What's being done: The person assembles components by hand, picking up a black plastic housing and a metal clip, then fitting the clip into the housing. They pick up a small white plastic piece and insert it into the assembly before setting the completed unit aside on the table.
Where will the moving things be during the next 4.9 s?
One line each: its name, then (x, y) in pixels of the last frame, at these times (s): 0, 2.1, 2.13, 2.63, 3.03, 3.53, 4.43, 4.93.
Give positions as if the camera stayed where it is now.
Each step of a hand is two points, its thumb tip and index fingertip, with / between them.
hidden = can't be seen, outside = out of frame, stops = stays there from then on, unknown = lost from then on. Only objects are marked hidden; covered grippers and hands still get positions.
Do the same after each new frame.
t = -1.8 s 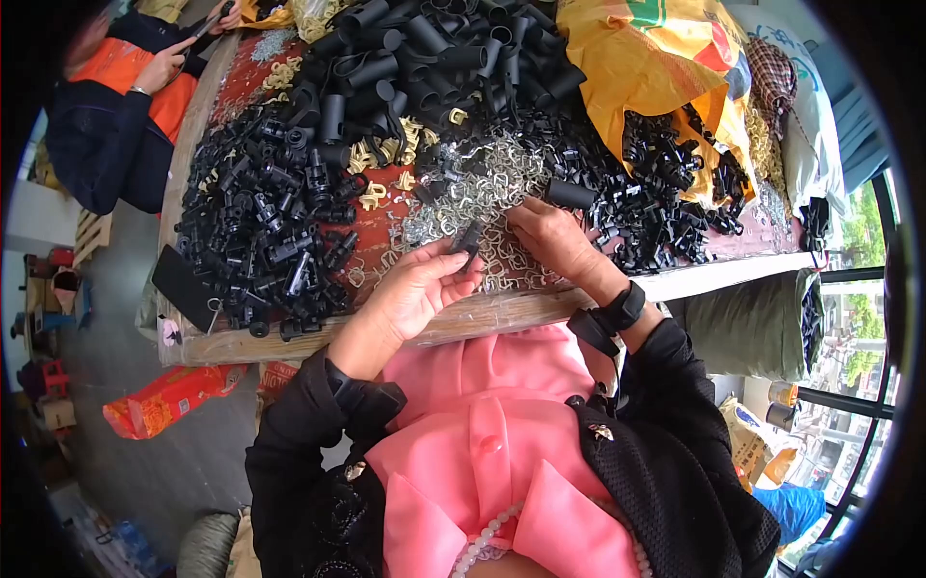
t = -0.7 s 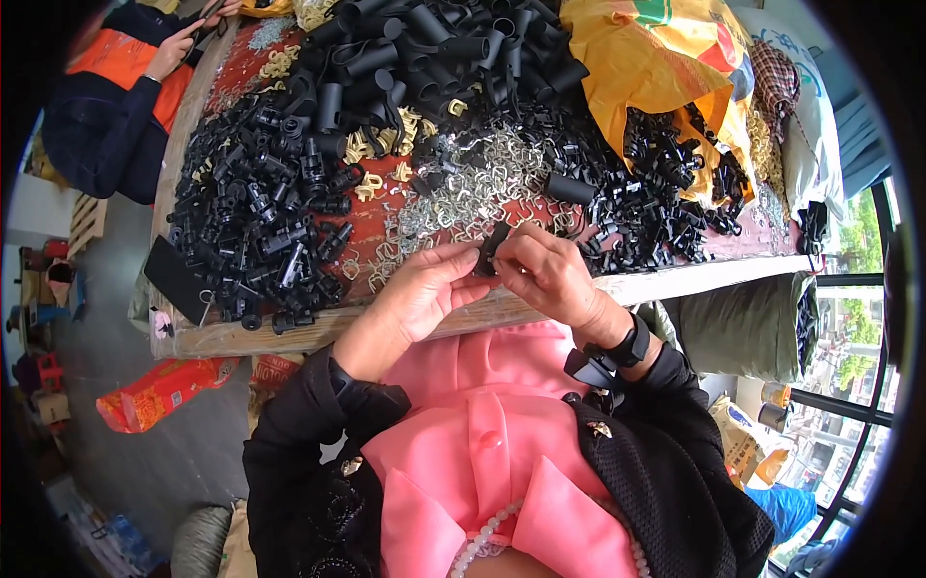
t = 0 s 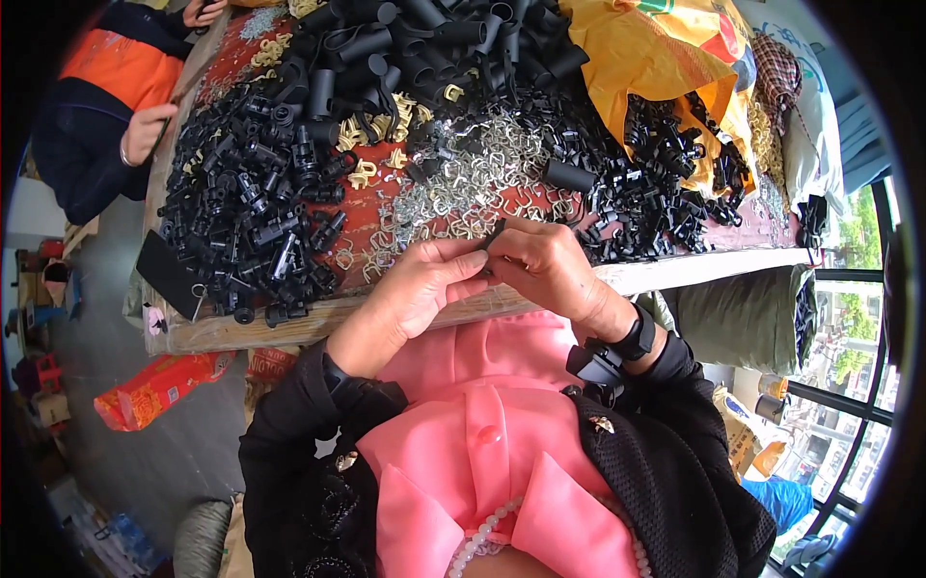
black plastic housing: (493, 243) (447, 219) (446, 219) (468, 228) (466, 227) (478, 232) (437, 237) (362, 224)
silver metal clip: hidden hidden hidden (481, 249) (480, 244) (484, 250) (442, 252) (368, 233)
left hand: (478, 252)/(493, 245) (433, 226)/(440, 223) (432, 226)/(439, 224) (444, 234)/(458, 228) (443, 231)/(464, 229) (455, 245)/(471, 234) (424, 253)/(439, 240) (354, 243)/(364, 227)
right hand: (497, 263)/(504, 259) (477, 254)/(477, 241) (478, 253)/(478, 239) (483, 244)/(482, 246) (490, 244)/(493, 242) (492, 242)/(500, 236) (451, 252)/(457, 235) (381, 201)/(368, 190)

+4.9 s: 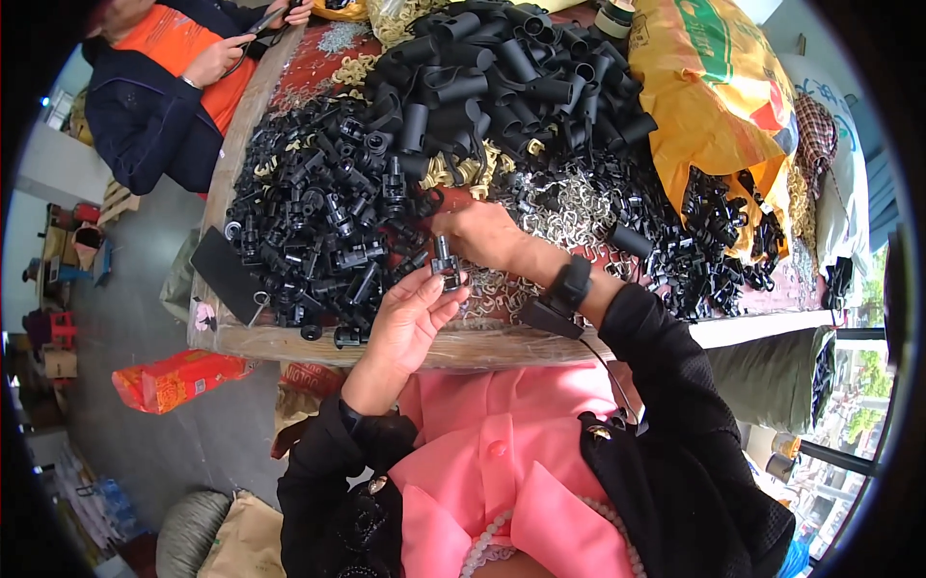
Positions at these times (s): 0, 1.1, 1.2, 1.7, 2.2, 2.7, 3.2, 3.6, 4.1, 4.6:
black plastic housing: (444, 264) (533, 278) (531, 280) (502, 274) (503, 273) (506, 273) (531, 271) (546, 278) (544, 281) (551, 286)
black plastic tube with strap: (629, 241) (629, 241) (629, 241) (629, 241) (629, 241) (629, 241) (629, 241) (629, 241) (629, 241) (598, 289)
cream plastic piece: hidden (542, 291) (539, 294) (499, 283) (501, 283) (505, 284) (530, 281) (543, 287) hidden hidden
small black plastic cap: hidden hidden hidden hidden hidden hidden (596, 261) (555, 288) hidden hidden
left hand: (435, 281)/(444, 267) (518, 295)/(526, 280) (516, 295)/(525, 280) (494, 282)/(507, 281) (490, 279)/(502, 276) (493, 281)/(505, 279) (516, 279)/(527, 276) (535, 286)/(545, 283) (525, 289)/(537, 292) (542, 288)/(545, 286)
right hand: (456, 242)/(445, 229) (560, 284)/(554, 287) (549, 293)/(545, 283) (599, 275)/(604, 259) (573, 277)/(574, 271) (619, 217)/(623, 212) (606, 254)/(599, 246) (562, 297)/(562, 281) (572, 313)/(578, 288) (592, 308)/(598, 270)

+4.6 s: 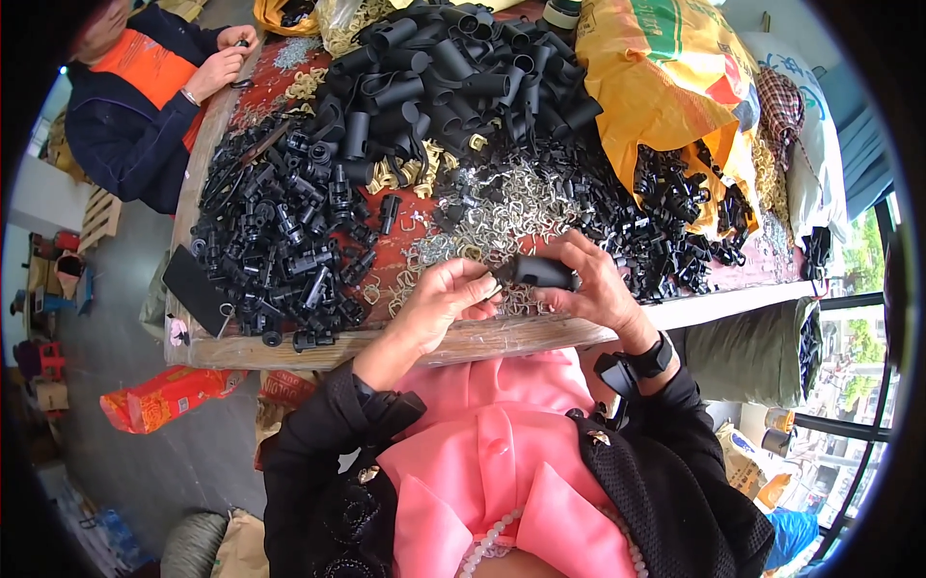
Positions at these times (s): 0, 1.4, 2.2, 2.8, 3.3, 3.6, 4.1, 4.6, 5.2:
black plastic housing: (499, 275) hidden hidden (396, 207) hidden hidden hidden hidden hidden
black plastic tube with strap: (544, 273) (529, 328) (528, 305) hidden hidden hidden hidden hidden hidden
black plastic housing: (388, 214) (388, 214) (388, 214) (388, 214) (400, 219) (438, 267) (445, 271) (447, 282) (462, 288)
left hand: (489, 276)/(494, 276) (506, 303)/(511, 279) (522, 314)/(522, 273) (401, 223)/(390, 184) (400, 217)/(395, 203) (432, 263)/(434, 248) (440, 271)/(443, 256) (464, 290)/(463, 281) (490, 290)/(488, 283)
right hand: (545, 293)/(548, 255) (528, 379)/(488, 291) (543, 339)/(504, 271) (628, 401)/(624, 377) (552, 292)/(545, 277) (529, 267)/(527, 262) (496, 286)/(494, 277) (487, 279)/(490, 269) (500, 267)/(497, 280)

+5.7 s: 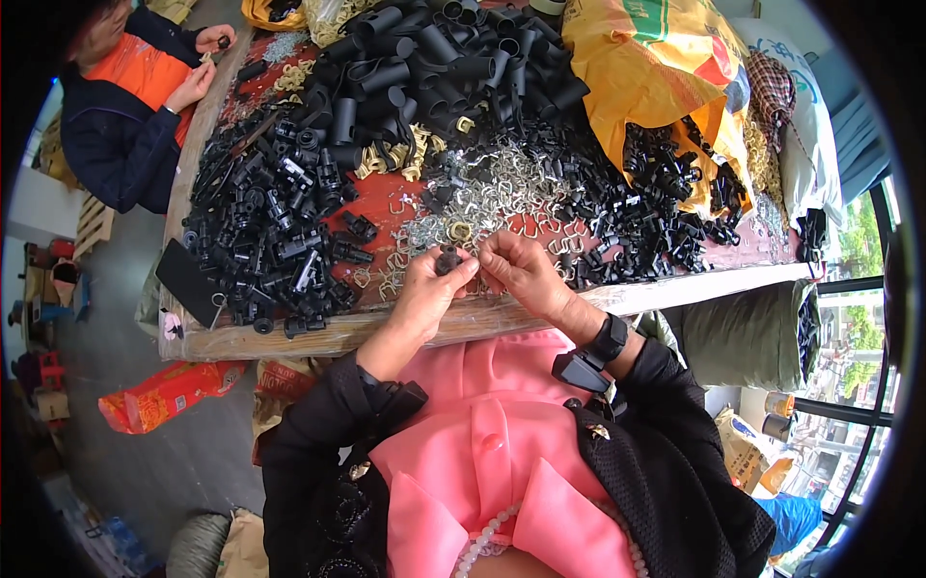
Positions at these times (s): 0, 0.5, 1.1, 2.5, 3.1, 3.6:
black plastic housing: (447, 263) (437, 256) (449, 263) (442, 252) (477, 262) (486, 277)
left hand: (474, 259)/(471, 261) (467, 254)/(465, 254) (477, 264)/(475, 259) (468, 255)/(465, 246) (467, 264)/(477, 241) (465, 274)/(487, 261)
right hand: (481, 256)/(483, 266) (483, 256)/(487, 260) (488, 259)/(486, 267) (488, 260)/(493, 259) (499, 271)/(500, 272) (499, 295)/(496, 284)

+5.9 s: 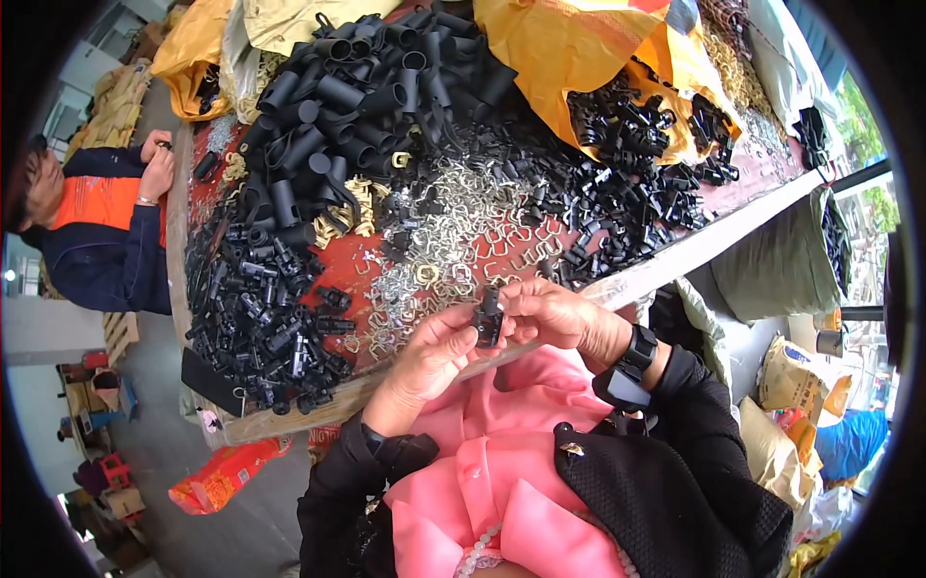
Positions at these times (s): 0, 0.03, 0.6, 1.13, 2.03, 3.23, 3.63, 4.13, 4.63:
black plastic housing: (489, 316) (490, 318) (490, 344) (486, 377) (467, 357) (423, 317) (424, 320) (449, 334) (388, 314)
silver metal clip: hidden hidden hidden (497, 381) (473, 372) (429, 325) (431, 328) hidden hidden
cream plastic piece: (427, 272) (427, 272) (427, 272) (427, 272) (427, 272) (457, 324) (460, 331) (456, 346) (399, 320)
left hand: (469, 327)/(492, 307) (470, 329)/(493, 309) (469, 361)/(491, 342) (466, 391)/(482, 368) (457, 373)/(472, 354) (417, 336)/(426, 319) (418, 339)/(427, 320) (443, 351)/(453, 332) (389, 323)/(400, 317)
right hand: (503, 300)/(499, 315) (503, 303)/(499, 318) (520, 343)/(518, 334) (508, 376)/(514, 377) (491, 378)/(489, 373) (462, 320)/(460, 311) (475, 338)/(473, 322) (457, 344)/(469, 333) (441, 210)/(447, 203)

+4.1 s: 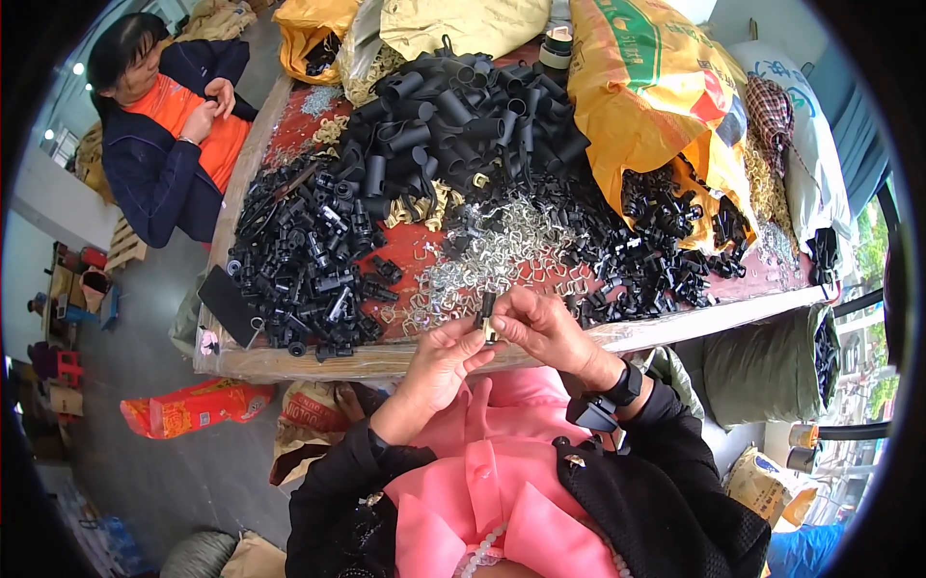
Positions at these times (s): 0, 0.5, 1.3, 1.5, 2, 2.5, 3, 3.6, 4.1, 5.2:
black plastic housing: (488, 318) (434, 294) (473, 306) (480, 321) (461, 300) (445, 304) (462, 300) (458, 326) (447, 329) hidden
cream plastic piece: (489, 331) (437, 304) (476, 316) (470, 314) (459, 310) (443, 316) (460, 314) (458, 331) hidden hidden
black plastic tube with strap: hidden hidden hidden hidden hidden (508, 185) (550, 251) (499, 332) (482, 339) (553, 352)
left hand: (477, 332)/(488, 321) (432, 301)/(441, 300) (461, 305)/(474, 304) (468, 313)/(485, 314) (453, 311)/(466, 311) (438, 315)/(442, 302) (450, 312)/(458, 300) (454, 328)/(461, 314) (458, 335)/(462, 318) (453, 295)/(434, 258)
right hand: (495, 324)/(505, 321) (501, 227)/(506, 224) (479, 304)/(474, 287) (486, 316)/(482, 294) (485, 197)/(481, 160) (515, 199)/(515, 170) (553, 262)/(548, 243) (497, 347)/(488, 318) (476, 359)/(469, 316) (548, 375)/(537, 352)

